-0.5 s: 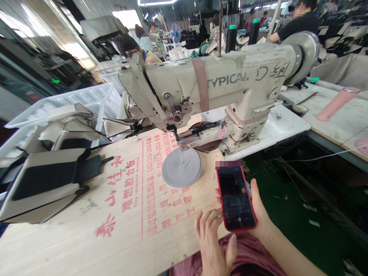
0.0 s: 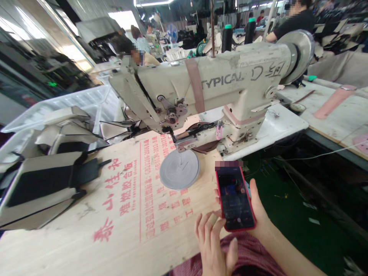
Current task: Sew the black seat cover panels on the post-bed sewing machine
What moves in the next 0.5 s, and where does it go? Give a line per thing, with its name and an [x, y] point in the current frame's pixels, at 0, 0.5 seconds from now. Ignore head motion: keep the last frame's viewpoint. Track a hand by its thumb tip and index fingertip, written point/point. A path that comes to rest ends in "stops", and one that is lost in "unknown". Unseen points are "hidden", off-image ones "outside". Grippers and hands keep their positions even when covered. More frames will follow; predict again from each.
left hand: [229, 238]/[226, 223] [237, 248]/[234, 230]

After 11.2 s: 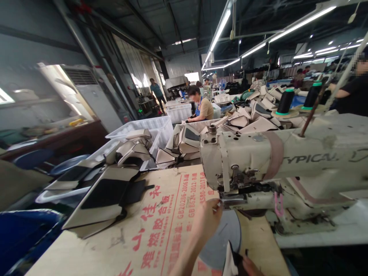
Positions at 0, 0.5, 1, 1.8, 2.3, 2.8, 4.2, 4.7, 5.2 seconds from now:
left hand: [220, 207]/[223, 213] [214, 217]/[216, 206] outside [225, 261]/[222, 238] [222, 274]/[224, 253] [224, 248]/[216, 271] [209, 261]/[216, 248] [208, 251]/[215, 247] [210, 252]/[219, 245]

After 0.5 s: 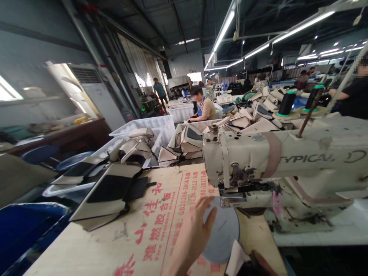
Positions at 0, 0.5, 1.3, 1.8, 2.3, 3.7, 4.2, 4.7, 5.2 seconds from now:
left hand: [214, 213]/[216, 203] outside [224, 252]/[221, 231] [221, 264]/[223, 245] [223, 240]/[215, 261] [208, 252]/[215, 241] [208, 244]/[215, 241] [209, 244]/[218, 238] [192, 259]/[212, 248]

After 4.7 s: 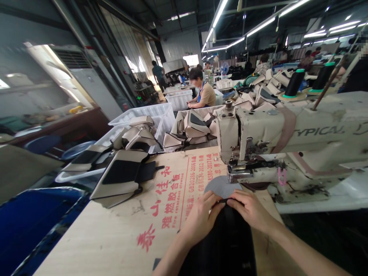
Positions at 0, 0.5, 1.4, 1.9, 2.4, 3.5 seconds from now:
black and beige seat cover panel: [225, 244] [204, 261] [209, 197] [208, 194] [195, 196] [189, 196]
left hand: [222, 207]/[229, 202] [206, 219]/[223, 211] unknown
right hand: [229, 202]/[227, 206] [230, 209]/[231, 216] [231, 172]/[222, 175] [233, 170]/[224, 173] [233, 172]/[225, 175] [231, 174]/[230, 181]

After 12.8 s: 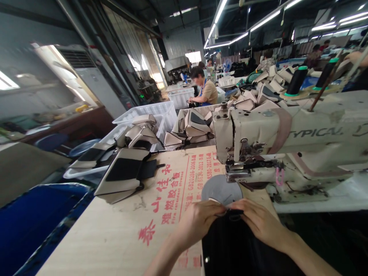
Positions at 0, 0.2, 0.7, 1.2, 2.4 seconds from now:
left hand: [219, 213]/[231, 216] [229, 225]/[231, 216] [233, 208]/[229, 220] [219, 222]/[232, 205] [224, 205]/[230, 205]
right hand: [243, 215]/[231, 211] [245, 219]/[233, 216] [244, 218]/[241, 225] [238, 215]/[237, 220] [238, 205]/[231, 204]

